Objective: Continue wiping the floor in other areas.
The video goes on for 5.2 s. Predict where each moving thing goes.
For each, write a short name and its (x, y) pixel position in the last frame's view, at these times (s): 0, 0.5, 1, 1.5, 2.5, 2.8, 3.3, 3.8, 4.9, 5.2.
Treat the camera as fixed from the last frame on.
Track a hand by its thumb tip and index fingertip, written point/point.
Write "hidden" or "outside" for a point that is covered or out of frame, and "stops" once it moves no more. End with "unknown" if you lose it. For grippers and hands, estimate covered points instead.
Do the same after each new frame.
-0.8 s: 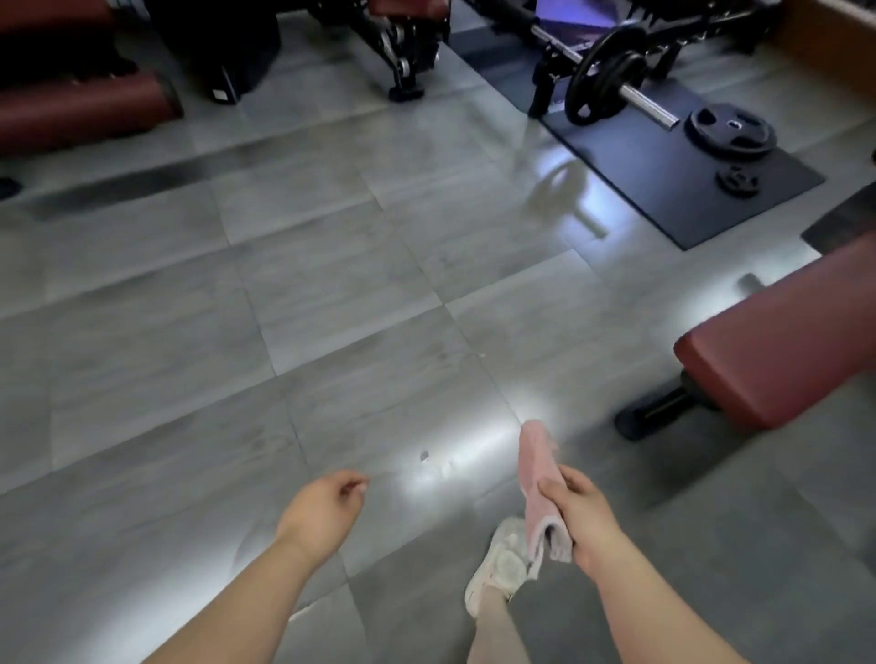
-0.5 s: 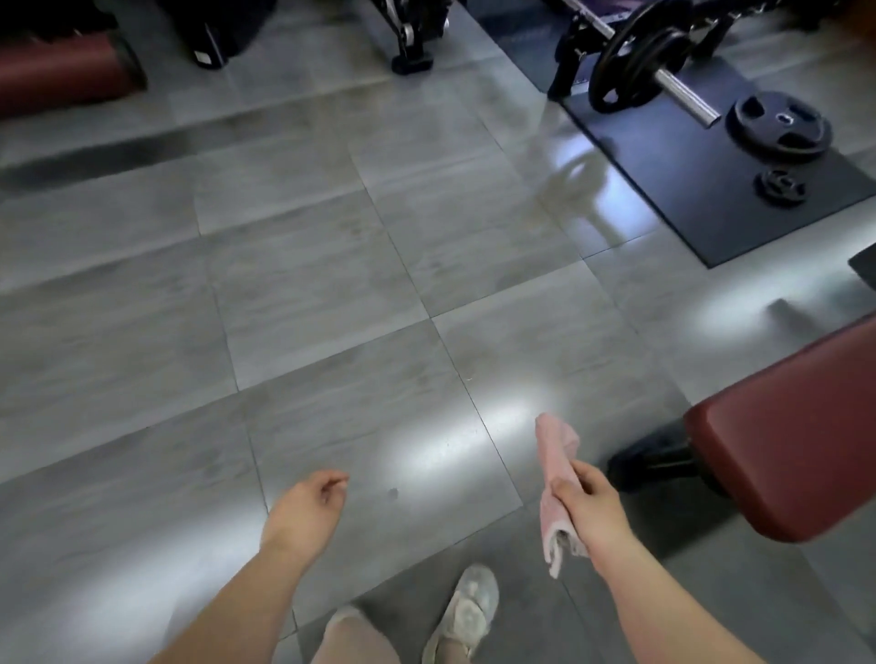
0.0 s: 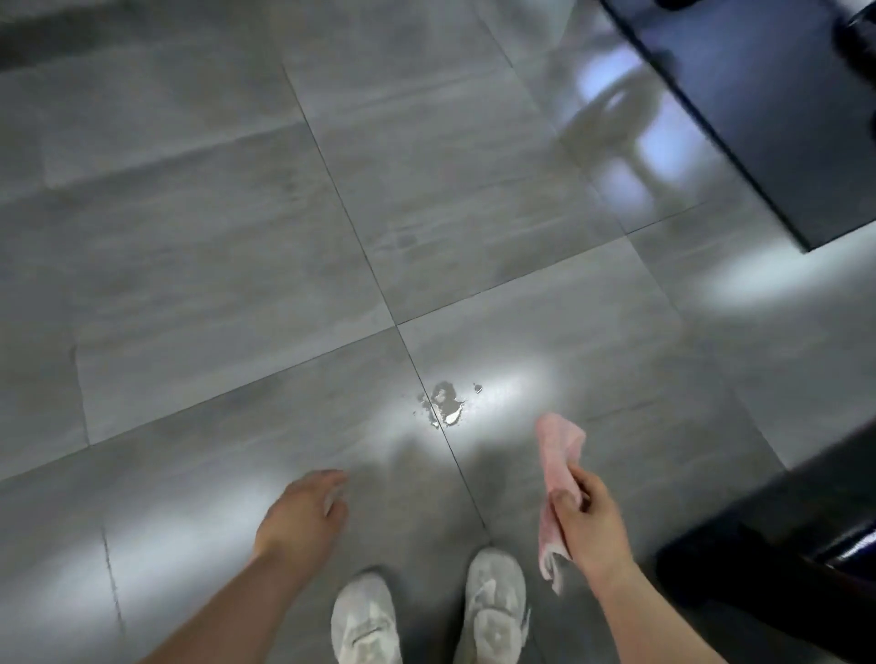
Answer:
pink towel: (558, 493) (449, 411) (454, 341) (459, 346) (303, 348) (365, 316) (351, 381) (374, 438) (370, 398) (400, 356)
left hand: (340, 482)/(346, 456) (368, 430)/(351, 428) (332, 439)/(283, 411) (330, 440)/(278, 414) (281, 438)/(220, 431) (278, 435)/(221, 431) (283, 439)/(225, 432) (298, 452)/(256, 436) (291, 480)/(252, 451) (291, 482)/(254, 452)
right hand: (557, 492)/(556, 463) (437, 446)/(431, 421) (442, 359)/(449, 338) (452, 371)/(454, 345) (302, 375)/(299, 354) (369, 343)/(363, 317) (374, 402)/(352, 386) (397, 471)/(367, 447) (381, 431)/(364, 407) (403, 386)/(398, 357)

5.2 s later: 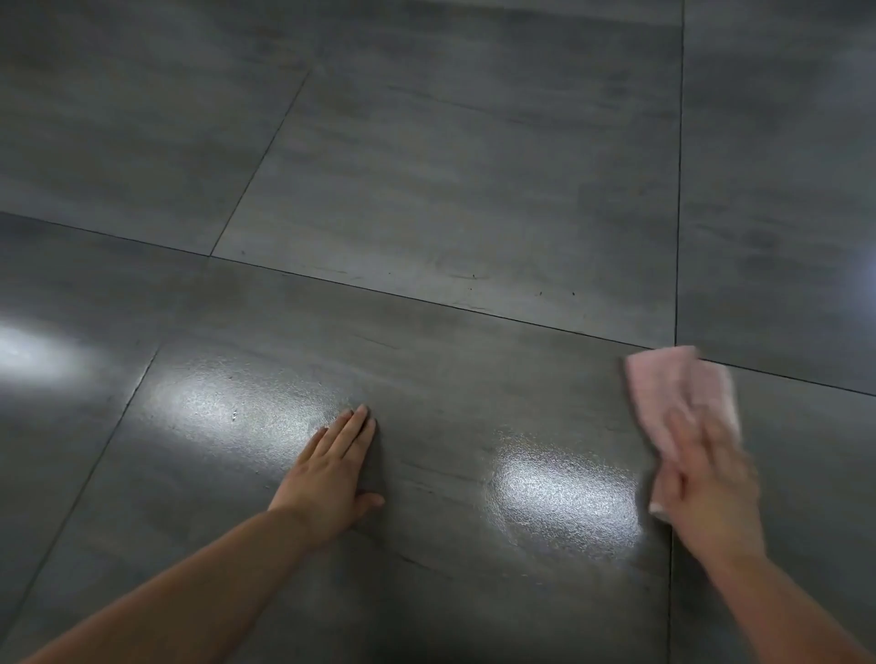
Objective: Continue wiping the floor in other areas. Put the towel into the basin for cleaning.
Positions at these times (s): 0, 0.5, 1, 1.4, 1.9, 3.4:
pink towel: (682, 413) (644, 472) hidden hidden hidden hidden
left hand: (389, 482)/(370, 398) (384, 500)/(392, 506) unknown
right hand: (664, 470)/(666, 412) (662, 497)/(628, 443) unknown

